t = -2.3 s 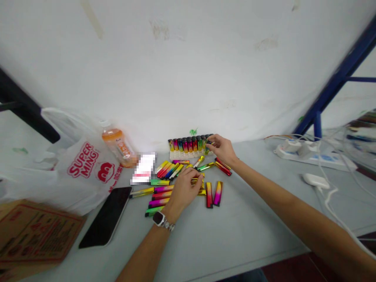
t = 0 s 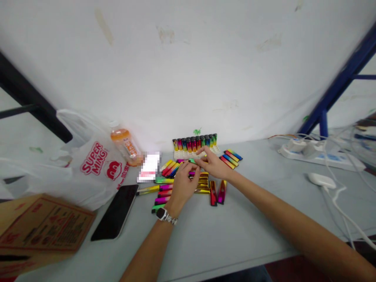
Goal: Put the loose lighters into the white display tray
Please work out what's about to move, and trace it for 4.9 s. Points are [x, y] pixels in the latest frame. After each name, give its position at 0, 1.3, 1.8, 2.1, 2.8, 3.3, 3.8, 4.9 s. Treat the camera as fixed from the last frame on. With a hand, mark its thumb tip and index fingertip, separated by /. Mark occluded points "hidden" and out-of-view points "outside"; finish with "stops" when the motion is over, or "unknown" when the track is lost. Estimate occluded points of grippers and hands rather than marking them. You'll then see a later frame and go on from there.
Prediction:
green and gold lighter: [197, 161] [199, 164] [202, 162] [207, 167] [212, 167] [210, 167] [209, 165] [194, 148]
left hand: [198, 168]/[199, 172] [193, 165]/[194, 162] [193, 164]/[195, 164] [193, 164]/[195, 164] [195, 165]/[197, 166] [195, 165]/[197, 166] [195, 166]/[197, 168] [196, 168]/[197, 172]
right hand: [196, 159]/[198, 156] [201, 162]/[197, 161] [202, 158]/[199, 159] [208, 154]/[205, 164] [205, 164]/[207, 173] [203, 163]/[207, 175] [202, 162]/[204, 170] [193, 145]/[193, 146]

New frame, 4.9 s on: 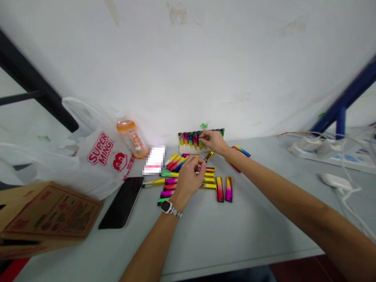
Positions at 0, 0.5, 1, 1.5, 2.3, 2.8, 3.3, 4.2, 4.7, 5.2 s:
green and gold lighter: [209, 157] [209, 157] [213, 158] [207, 158] [218, 158] [222, 158] [223, 158] [223, 159] [222, 159] [217, 159]
left hand: [204, 163]/[205, 167] [204, 164]/[206, 168] [204, 164]/[205, 168] [202, 161]/[203, 165] [203, 156]/[203, 159] [207, 161]/[207, 166] [208, 161]/[208, 167] [209, 163]/[209, 168] stops
right hand: [200, 140]/[199, 140] [213, 153]/[203, 148] [214, 162]/[215, 161] [209, 152]/[212, 157] [210, 156]/[216, 167] [214, 154]/[218, 165] [222, 147]/[220, 165] [223, 149]/[220, 166] [221, 151]/[218, 166] [212, 153]/[213, 154]

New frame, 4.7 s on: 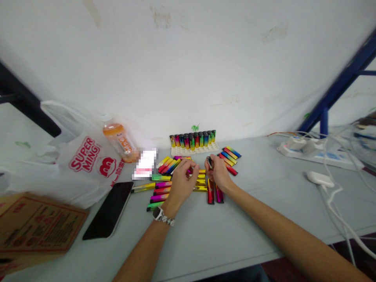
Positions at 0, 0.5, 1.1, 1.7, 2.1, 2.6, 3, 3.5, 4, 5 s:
green and gold lighter: [210, 162] [206, 162] [197, 144] stops
magenta and gold lighter: [199, 171] [199, 171] [199, 171] [199, 171] [197, 171] [199, 159] [208, 160] [205, 158] [210, 161] [214, 159]
left hand: [198, 166]/[198, 172] [199, 168]/[199, 174] [202, 172]/[200, 177] [196, 173]/[196, 171] [189, 171]/[195, 170] [190, 168]/[195, 167] [190, 165]/[194, 164] [192, 165]/[195, 164] [200, 167]/[203, 158] [202, 169]/[205, 170]
right hand: [209, 154]/[207, 169] [201, 155]/[203, 156] [196, 140]/[194, 138] [198, 141]/[195, 139] [199, 170]/[197, 166] [200, 164]/[204, 164] [205, 155]/[210, 161] [205, 159]/[206, 157] [201, 160]/[209, 171] [206, 156]/[213, 169]

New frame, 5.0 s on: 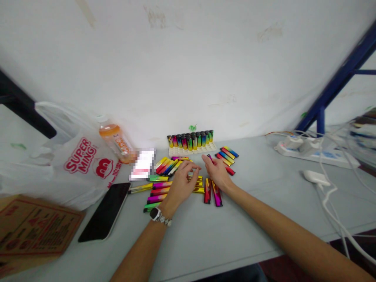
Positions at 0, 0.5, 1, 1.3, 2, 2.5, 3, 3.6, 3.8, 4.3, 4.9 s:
magenta and gold lighter: [210, 159] [210, 159] [210, 158] [206, 153] [197, 144] stops
magenta and yellow lighter: [217, 194] [217, 194] [217, 194] [217, 194] [217, 194] [217, 194] [217, 198] [207, 173] [206, 172] [202, 164] [208, 165]
red and yellow lighter: [207, 191] [207, 191] [207, 191] [207, 191] [207, 191] [207, 191] [207, 193] [202, 174] stops
left hand: [198, 170]/[201, 171] [200, 171]/[202, 173] [200, 171]/[202, 174] [200, 171]/[202, 175] [200, 175]/[201, 178] [198, 175]/[200, 177] [193, 175]/[199, 174] [191, 174]/[195, 172] [190, 174]/[195, 171] [188, 170]/[193, 170] [188, 169]/[193, 169]
right hand: [202, 156]/[209, 170] [204, 157]/[211, 170] [206, 155]/[209, 168] [205, 153]/[203, 154] [198, 141]/[195, 139] [200, 144]/[198, 136] [205, 173]/[205, 171] [204, 168]/[211, 168] [202, 171]/[211, 169] [200, 161]/[201, 162] [207, 154]/[208, 162]

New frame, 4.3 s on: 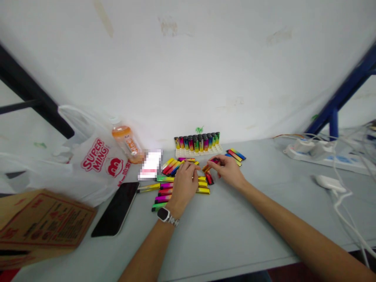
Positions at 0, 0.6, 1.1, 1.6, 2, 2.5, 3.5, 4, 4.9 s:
magenta and yellow lighter: [210, 165] [217, 166] [216, 167] [215, 167] [215, 168] [215, 168] [190, 147] [176, 145] [177, 145]
left hand: [195, 171]/[200, 171] [196, 170]/[201, 170] [198, 172]/[202, 173] [198, 172]/[202, 173] [199, 172]/[203, 173] [199, 173]/[203, 173] [200, 175]/[204, 176] stops
right hand: [207, 162]/[208, 164] [215, 156]/[215, 164] [212, 163]/[215, 173] [212, 162]/[215, 173] [212, 161]/[216, 172] [212, 163]/[215, 171] [191, 145]/[191, 143] [179, 140]/[178, 140] [192, 154]/[186, 147]

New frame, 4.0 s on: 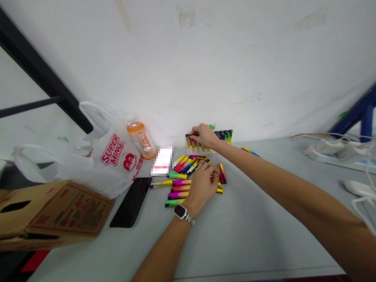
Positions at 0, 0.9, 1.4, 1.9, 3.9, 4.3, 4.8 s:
red and yellow lighter: [222, 174] [222, 174] [221, 170] [225, 163] hidden [233, 164] [232, 164]
left hand: [214, 174]/[219, 176] [213, 175]/[219, 177] [211, 171]/[218, 173] [213, 168]/[215, 163] [218, 170]/[219, 173] stops
right hand: [192, 137]/[191, 137] [206, 151]/[200, 143] [222, 171]/[229, 175] [222, 161]/[228, 167] unknown

